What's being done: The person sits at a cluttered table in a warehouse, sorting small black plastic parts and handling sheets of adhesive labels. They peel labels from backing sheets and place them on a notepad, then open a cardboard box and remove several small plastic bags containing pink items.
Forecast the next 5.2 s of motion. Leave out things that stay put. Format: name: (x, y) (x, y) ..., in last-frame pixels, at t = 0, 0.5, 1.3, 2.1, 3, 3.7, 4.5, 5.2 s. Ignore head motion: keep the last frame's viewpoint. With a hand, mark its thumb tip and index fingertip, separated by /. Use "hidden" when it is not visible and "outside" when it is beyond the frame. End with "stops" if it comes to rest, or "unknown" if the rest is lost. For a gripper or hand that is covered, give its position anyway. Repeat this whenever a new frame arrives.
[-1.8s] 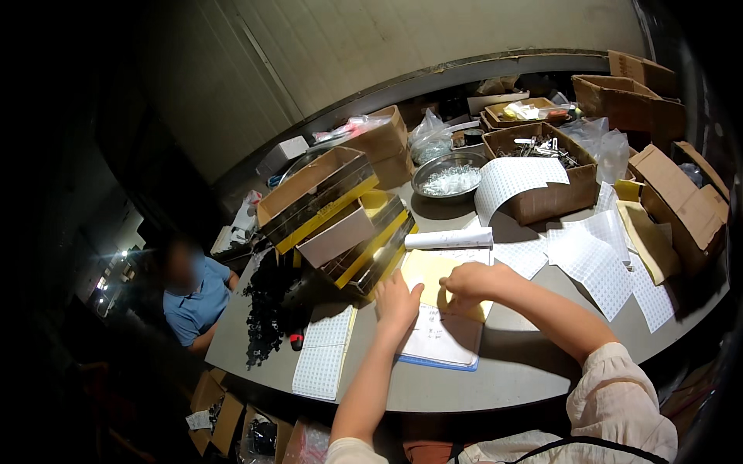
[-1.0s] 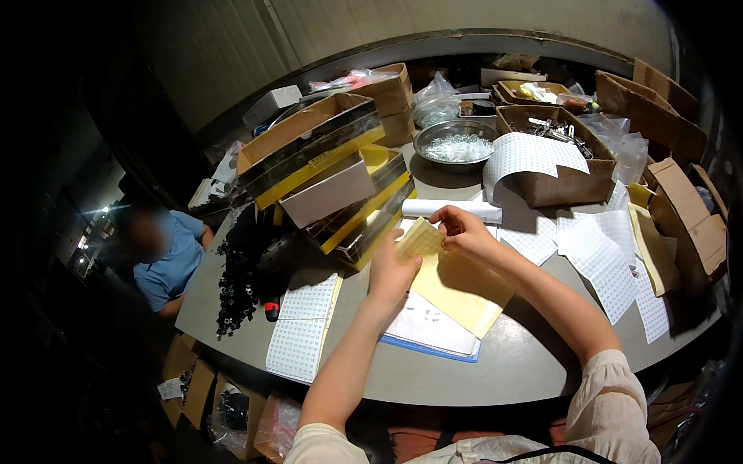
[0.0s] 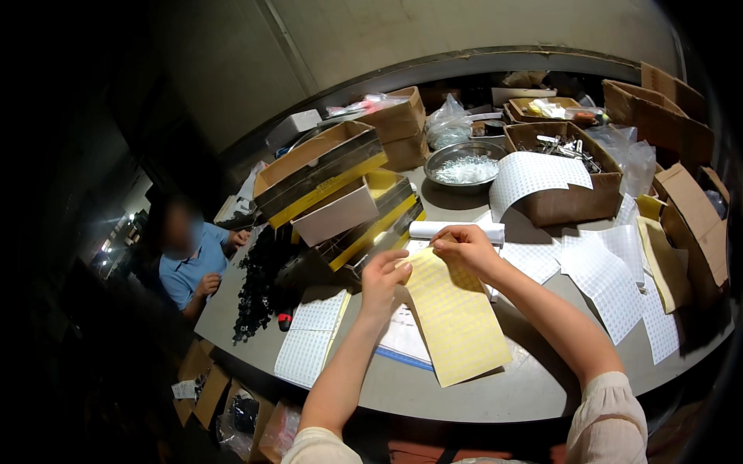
yellow label backing sheet: (454, 316) (447, 298) (435, 274) (440, 268) (437, 270) (432, 280) (439, 280) (437, 283)
left hand: (410, 265)/(407, 255) (409, 259)/(412, 253) (418, 257)/(418, 244) (430, 263)/(430, 260) (428, 264)/(431, 262) (414, 242)/(421, 261) (427, 250)/(437, 260) (430, 256)/(438, 258)
right hand: (434, 244)/(433, 245) (452, 226)/(445, 231) (454, 241)/(456, 221) (468, 233)/(467, 246) (464, 239)/(470, 251) (465, 239)/(473, 249) (461, 242)/(469, 253) (458, 244)/(466, 256)

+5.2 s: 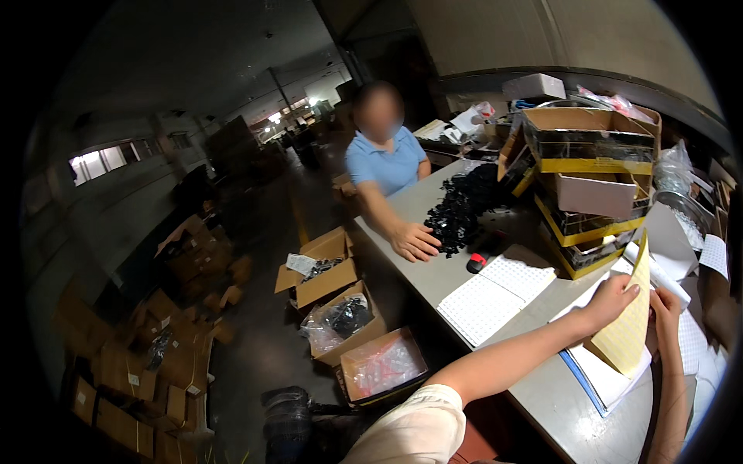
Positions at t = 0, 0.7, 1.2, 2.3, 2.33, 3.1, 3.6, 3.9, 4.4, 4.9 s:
yellow label backing sheet: (625, 316) (629, 321) (630, 321) (623, 310) (619, 308) (626, 308) (620, 306) (619, 306) (622, 295) (636, 335)
left hand: (636, 287)/(638, 293) (636, 301)/(637, 285) (636, 306)/(637, 289) (619, 297)/(622, 287) (615, 296)/(618, 285) (618, 295)/(623, 285) (619, 294)/(623, 284) (615, 293)/(620, 282) (612, 298)/(619, 280) (612, 325)/(627, 306)

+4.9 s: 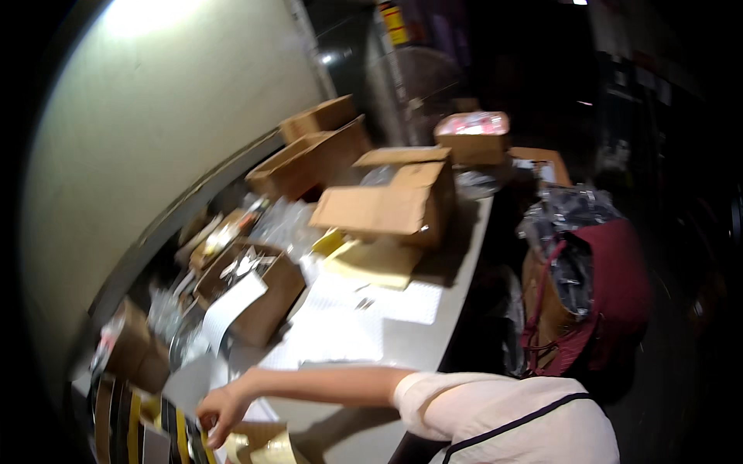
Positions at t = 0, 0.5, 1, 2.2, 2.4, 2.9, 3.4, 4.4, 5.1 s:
yellow label backing sheet: (261, 444) (260, 423) (267, 432) (244, 436) (246, 440) (234, 442) (241, 445) (200, 438) (223, 424)
white label sheet with a notched edge: (230, 309) (230, 309) (230, 309) (230, 309) (230, 309) (215, 328) (217, 334) (225, 448) (278, 454)
left hand: outside/(239, 451) (227, 460)/(224, 449) (231, 452)/(227, 444) (230, 455)/(215, 451) (232, 458)/(215, 452) (223, 463)/(208, 453) (224, 463)/(211, 453) (218, 455)/(205, 451) (261, 441)/(230, 442)
right hand: (214, 452)/(215, 438) (239, 401)/(238, 397) (254, 412)/(256, 407) (252, 350)/(230, 337) (250, 357)/(229, 345) (232, 364)/(215, 353) (237, 378)/(222, 366) (237, 435)/(238, 435) (182, 365)/(192, 376)

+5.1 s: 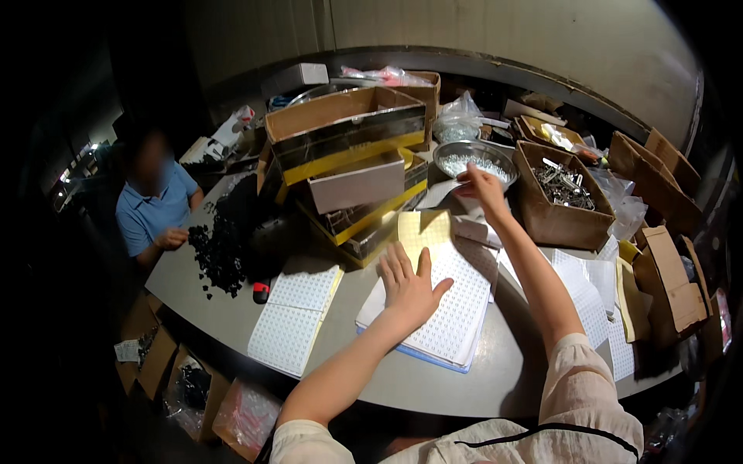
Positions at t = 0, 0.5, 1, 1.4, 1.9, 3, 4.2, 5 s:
yellow label backing sheet: (424, 233) (424, 233) (428, 233) (458, 217) (617, 291) (611, 310) hidden hidden
white label sheet with a notched edge: (450, 307) (465, 306) (462, 311) stops
white printed label sheet: (527, 268) (527, 268) (527, 268) (527, 268) (527, 268) (527, 268) (512, 258) (502, 280)
glossy white backing sheet: (601, 278) (601, 278) (601, 278) (601, 278) (601, 278) (613, 264) (628, 294) (628, 294)
blank white backing sheet: (453, 198) (499, 229) (499, 229) (499, 229) (499, 229) (499, 229) (535, 285) (509, 238)
left hand: (449, 282)/(423, 249) (426, 260)/(423, 250) (452, 298)/(427, 262) (451, 295)/(441, 257) (442, 289)/(434, 256) (439, 290)/(422, 251) (436, 283)/(421, 257) (440, 281)/(424, 254)
right hand: (470, 166)/(461, 180) (498, 310)/(492, 315) (472, 233)/(474, 225) (491, 216)/(496, 206) (638, 319)/(636, 307) (624, 271)/(627, 268) (511, 263)/(534, 256) (495, 184)/(503, 197)

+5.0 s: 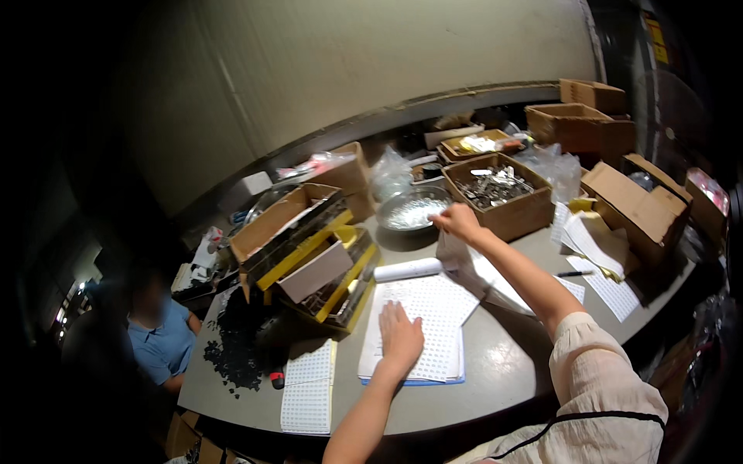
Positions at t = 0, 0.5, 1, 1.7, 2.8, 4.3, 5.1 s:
white label sheet with a notched edge: (432, 336) (432, 336) (432, 336) (410, 320) (407, 298) stops
creased glossy white label sheet: (517, 290) (517, 290) (517, 290) (517, 290) (517, 290) (511, 334) (511, 330)
white printed label sheet: (612, 292) (612, 292) (612, 292) (609, 296) (528, 361) (413, 360) (413, 360)
blank white backing sheet: (462, 258) (564, 221) (587, 236) (603, 249) stops
left hand: (418, 319)/(396, 304) (409, 323)/(392, 305) (405, 323)/(389, 306) (387, 322)/(373, 308) (505, 371)/(501, 359) (481, 353)/(479, 326) (426, 324)/(417, 305)
right hand: (430, 220)/(443, 226) (597, 238)/(601, 236) (587, 256)/(592, 241) (603, 344)/(609, 322) (547, 402)/(555, 386) (544, 387)/(532, 375) (531, 379)/(517, 355)

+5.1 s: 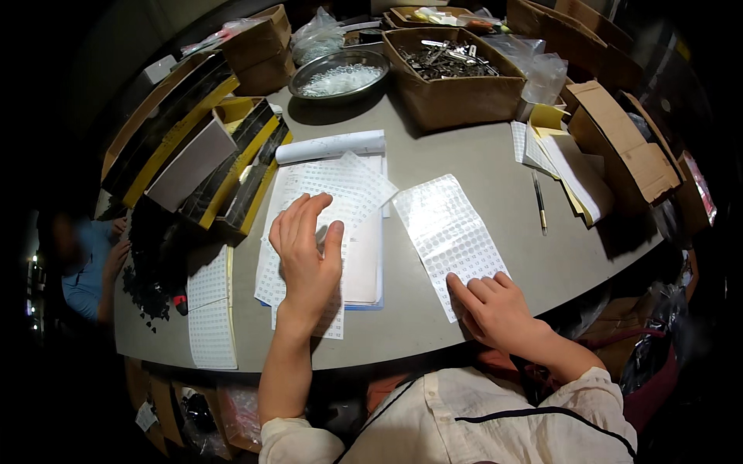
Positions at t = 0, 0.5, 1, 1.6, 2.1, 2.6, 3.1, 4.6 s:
creased glossy white label sheet: (449, 241) (450, 239) (450, 238) (450, 238) (450, 238) (450, 238) (448, 275) (298, 280)
white printed label sheet: (319, 290) (319, 290) (312, 275) (315, 272) (315, 267) (319, 272) (308, 268) (210, 227)
left hand: (335, 228)/(323, 200) (242, 219)/(235, 205) (281, 233)/(269, 232) (288, 225)/(274, 229) (287, 222)/(290, 212) (332, 246)/(282, 208) (299, 237)/(252, 208) (218, 221)/(202, 209)
right hand: (469, 310)/(455, 279) (463, 302)/(454, 269) (468, 295)/(455, 270) (467, 296)/(457, 272) (466, 295)/(458, 273) (468, 280)/(471, 251) (450, 359)/(458, 293) (333, 306)/(305, 287)

